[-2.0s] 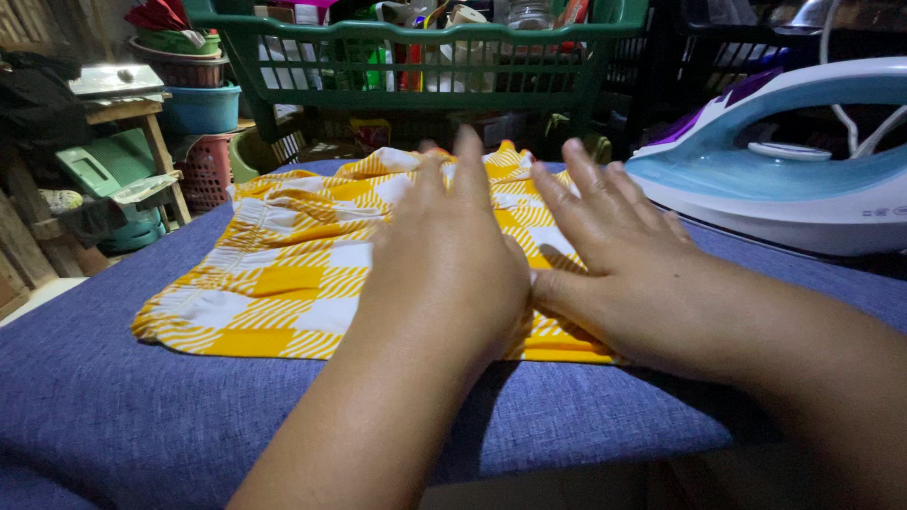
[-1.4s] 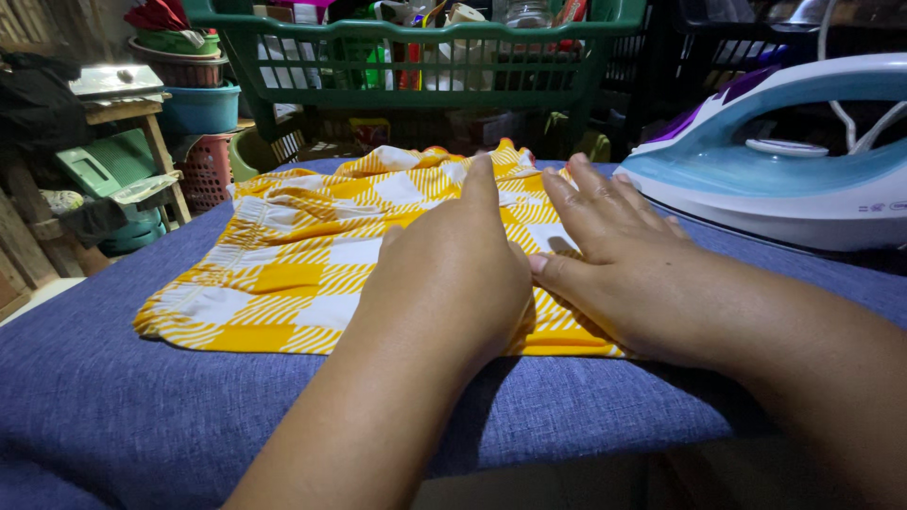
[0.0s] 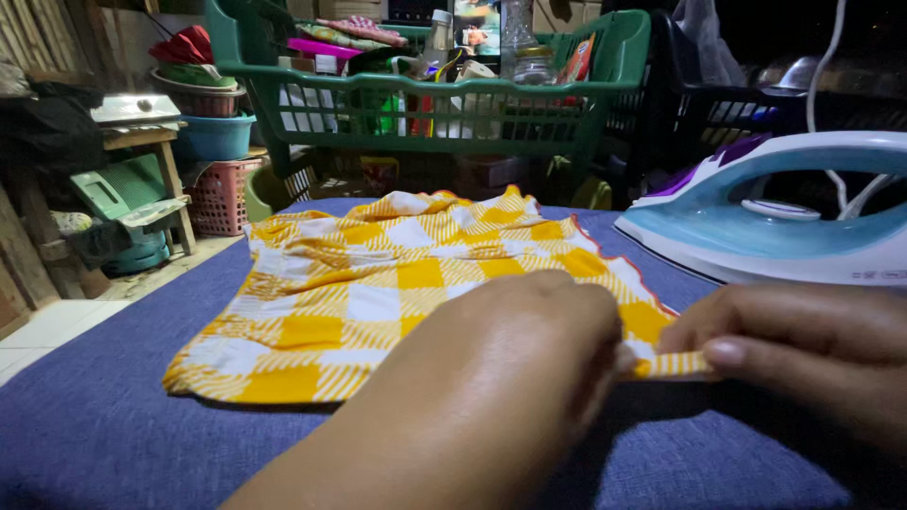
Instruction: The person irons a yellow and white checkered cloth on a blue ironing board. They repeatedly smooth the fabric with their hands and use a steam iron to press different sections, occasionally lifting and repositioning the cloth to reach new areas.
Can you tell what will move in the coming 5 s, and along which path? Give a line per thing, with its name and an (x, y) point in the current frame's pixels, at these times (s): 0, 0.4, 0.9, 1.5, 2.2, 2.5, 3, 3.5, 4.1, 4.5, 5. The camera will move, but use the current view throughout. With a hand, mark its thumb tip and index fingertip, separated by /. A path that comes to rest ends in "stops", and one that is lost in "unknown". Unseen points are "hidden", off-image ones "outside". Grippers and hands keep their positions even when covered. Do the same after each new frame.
yellow and white checkered cloth: (418, 286) (442, 285) (443, 287) (440, 278) (427, 270) (428, 264) (419, 258) (419, 258) (416, 291) (412, 287) (451, 312)
white, blue and purple steam iron: (782, 227) (782, 227) (782, 227) (782, 227) (782, 227) (782, 227) (789, 193) (512, 232) (532, 245) (500, 243) (457, 222)
left hand: (629, 365)/(594, 356) (351, 221)/(338, 221) (299, 214)/(273, 183) (368, 230)/(360, 181) (591, 351)/(587, 338) (651, 360)/(646, 330) (632, 309)/(607, 298) (273, 292)/(257, 278) (319, 228)/(307, 234) (320, 260)/(316, 218) (303, 239)/(324, 225)
right hand: (718, 361)/(702, 359) (593, 216)/(603, 227) (544, 204)/(537, 202) (523, 302)/(529, 233) (738, 420)/(748, 399) (783, 168)/(783, 119) (768, 146)/(802, 110) (530, 179)/(531, 132) (557, 195)/(590, 142) (559, 180)/(593, 164) (406, 177)/(477, 154)

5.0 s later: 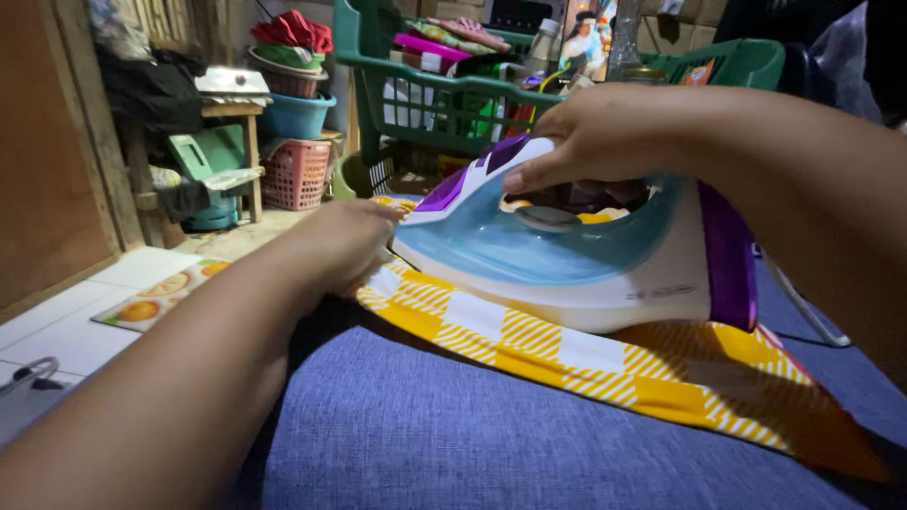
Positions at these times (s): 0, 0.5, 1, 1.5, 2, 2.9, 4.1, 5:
yellow and white checkered cloth: (517, 329) (495, 281) (519, 295) (520, 311) (499, 335) (499, 335) (453, 299) (443, 249)
white, blue and purple steam iron: (574, 241) (746, 274) (758, 281) (743, 275) (591, 239) (705, 272) (693, 263) (747, 300)
left hand: (388, 235)/(405, 225) (396, 245)/(387, 236) (465, 283)/(467, 271) (478, 288)/(478, 279) (285, 226)/(258, 203) (394, 265)/(356, 223) (774, 454)/(757, 430) (529, 422)/(516, 403)
right hand: (505, 191)/(575, 178) (697, 235)/(732, 212) (706, 234)/(749, 219) (678, 228)/(721, 214) (536, 197)/(581, 166) (667, 227)/(677, 207) (611, 218)/(650, 194) (673, 245)/(691, 215)

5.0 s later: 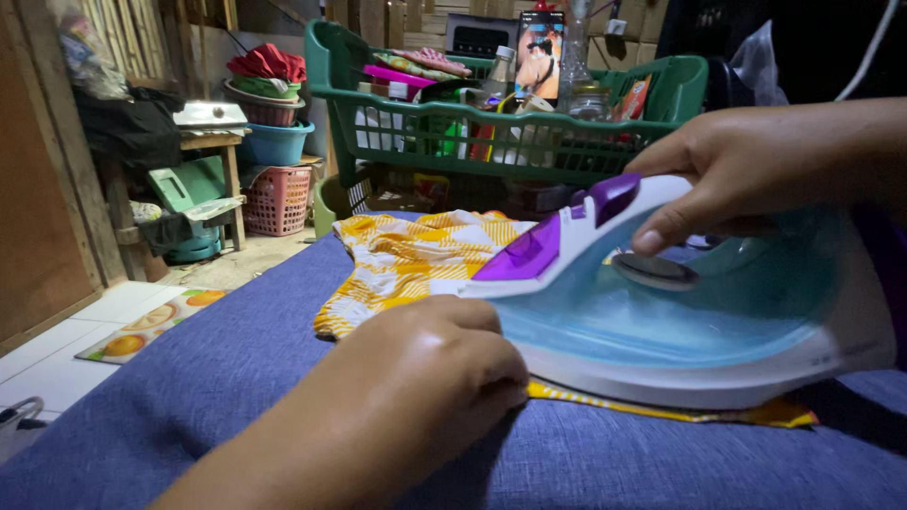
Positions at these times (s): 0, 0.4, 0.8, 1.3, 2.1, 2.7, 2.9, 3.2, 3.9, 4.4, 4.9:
yellow and white checkered cloth: (432, 269) (433, 265) (399, 278) (419, 313) (415, 249) (448, 302) (455, 328) (472, 342) (483, 309) (483, 343) (428, 298)
white, blue and purple steam iron: (680, 297) (663, 302) (632, 300) (646, 286) (616, 300) (673, 287) (618, 274) (575, 263) (659, 270) (577, 264) (657, 291)
left hand: (517, 409)/(505, 394) (455, 388)/(445, 375) (359, 294)/(319, 299) (384, 292)/(342, 265) (380, 275)/(385, 274) (387, 276)/(398, 250) (387, 273)/(402, 245) (383, 281)/(398, 251) (390, 257)/(398, 246) (379, 266)/(393, 246) (379, 256)/(393, 245)
right hand: (628, 255)/(642, 228) (614, 261)/(627, 234) (581, 259)/(596, 219) (601, 247)/(627, 221) (567, 259)/(584, 214) (632, 243)/(655, 213) (564, 231)/(600, 210) (509, 233)/(556, 190) (608, 235)/(643, 213) (520, 233)/(562, 205) (640, 244)/(629, 210)

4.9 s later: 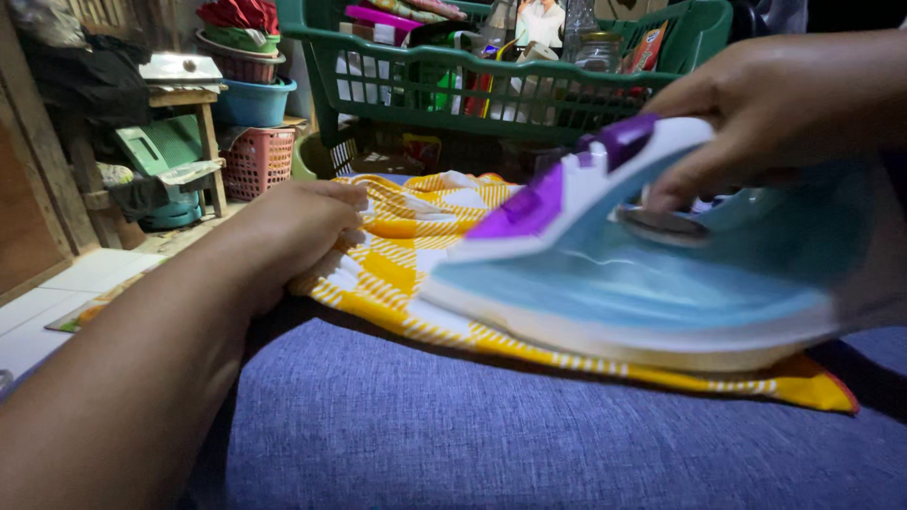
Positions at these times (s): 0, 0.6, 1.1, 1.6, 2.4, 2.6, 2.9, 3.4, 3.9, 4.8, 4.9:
yellow and white checkered cloth: (418, 262) (394, 264) (473, 267) (375, 235) (458, 254) (394, 239) (413, 333) (496, 259) (501, 264) stops
white, blue and purple steam iron: (673, 255) (639, 243) (703, 240) (607, 249) (716, 279) (646, 256) (594, 251) (822, 259) (794, 119) (768, 145) (768, 145)
left hand: (360, 215)/(377, 203) (368, 202)/(374, 221) (370, 241)/(368, 229) (340, 180)/(356, 224) (355, 240)/(352, 206) (346, 216)/(347, 221) (350, 210)/(349, 232) (352, 237)/(359, 225) (357, 235)/(361, 224) (373, 237)/(370, 219) (366, 225)/(369, 219)
right hand: (658, 201)/(646, 163) (593, 199)/(621, 168) (664, 196)/(699, 168) (554, 212)/(567, 165) (710, 228)/(687, 181) (602, 209)/(612, 168) (553, 203)/(557, 136) (828, 210)/(838, 188) (850, 86)/(868, 91) (706, 331)/(694, 296) (706, 337)/(694, 313)

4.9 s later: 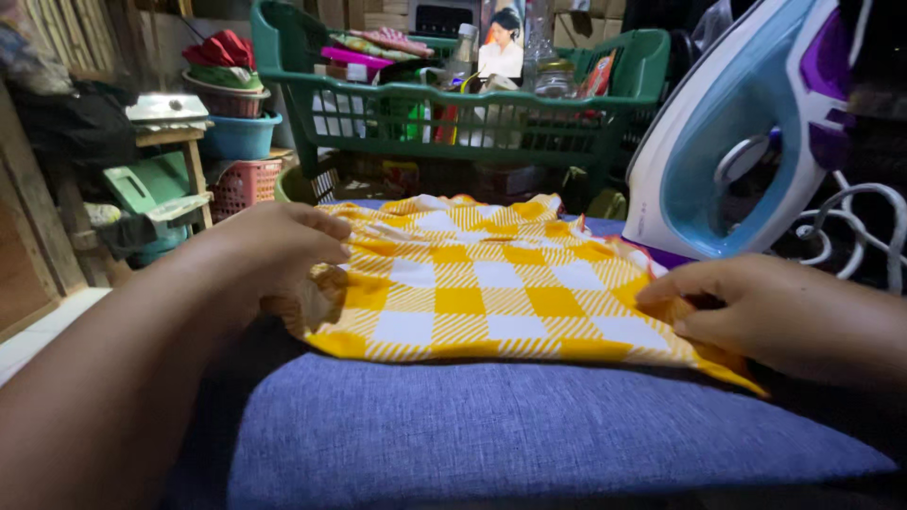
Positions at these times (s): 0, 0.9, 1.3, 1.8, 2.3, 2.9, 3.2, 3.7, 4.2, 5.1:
yellow and white checkered cloth: (482, 276) (493, 324) (500, 339) (494, 343) (487, 335) (489, 330) (487, 324) stops
left hand: (341, 253)/(345, 246) (330, 282)/(336, 273) (351, 280)/(335, 287) (341, 213)/(321, 225) (343, 213)/(328, 219) (326, 210)/(307, 200) (326, 225)/(309, 218) (322, 209)/(308, 206) (312, 210)/(288, 195) (318, 250)/(296, 234)
right hand: (666, 331)/(656, 310) (731, 369)/(709, 366) (714, 375)/(701, 360) (546, 200)/(535, 203) (529, 225)/(499, 210) (556, 179)/(554, 181) (546, 193)/(543, 175) (520, 216)/(527, 219) (536, 172)/(546, 167) (520, 198)/(510, 182)

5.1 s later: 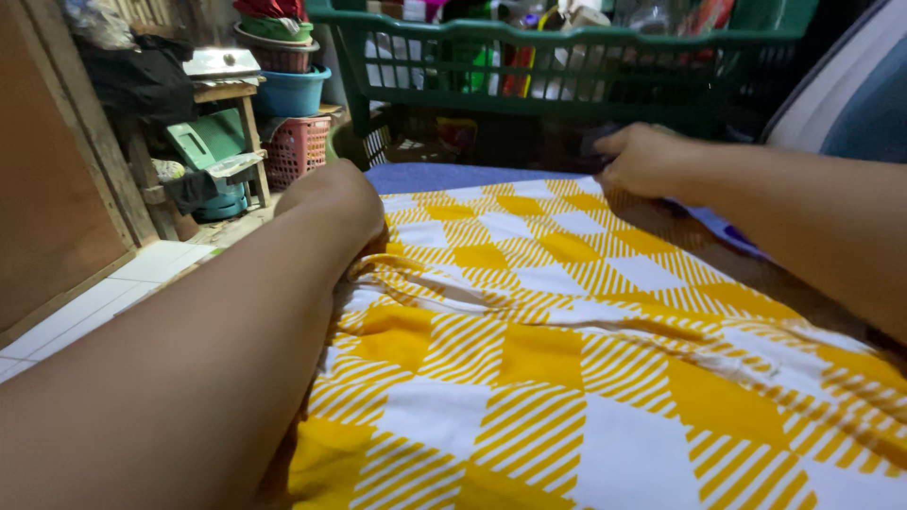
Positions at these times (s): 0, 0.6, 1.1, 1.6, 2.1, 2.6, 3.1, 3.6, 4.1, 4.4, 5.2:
yellow and white checkered cloth: (553, 319) (605, 348) (605, 348) (605, 348) (553, 343) (576, 344) (583, 341) (576, 339) (579, 338) (580, 346) (567, 354)
white, blue and purple steam iron: (857, 106) (857, 106) (857, 106) (857, 106) (857, 106) (857, 106) (857, 106) (857, 106) (782, 162) (716, 210) (596, 218)
left hand: (367, 223)/(345, 202) (608, 267)/(566, 231) (650, 291)/(585, 247) (582, 288)/(532, 238) (400, 260)/(348, 200) (377, 212)/(319, 176) (368, 185)/(360, 170) (357, 189)/(347, 158) (346, 187)/(343, 158) (350, 181)/(348, 154) (358, 191)/(360, 177)
right hand: (611, 172)/(598, 152) (818, 376)/(763, 314) (721, 277)/(697, 258) (630, 308)/(613, 254) (488, 300)/(451, 264) (514, 301)/(480, 260) (885, 206)/(863, 178) outside/(906, 212) (763, 83)/(813, 82) (659, 158)/(722, 130) (561, 185)/(576, 165)

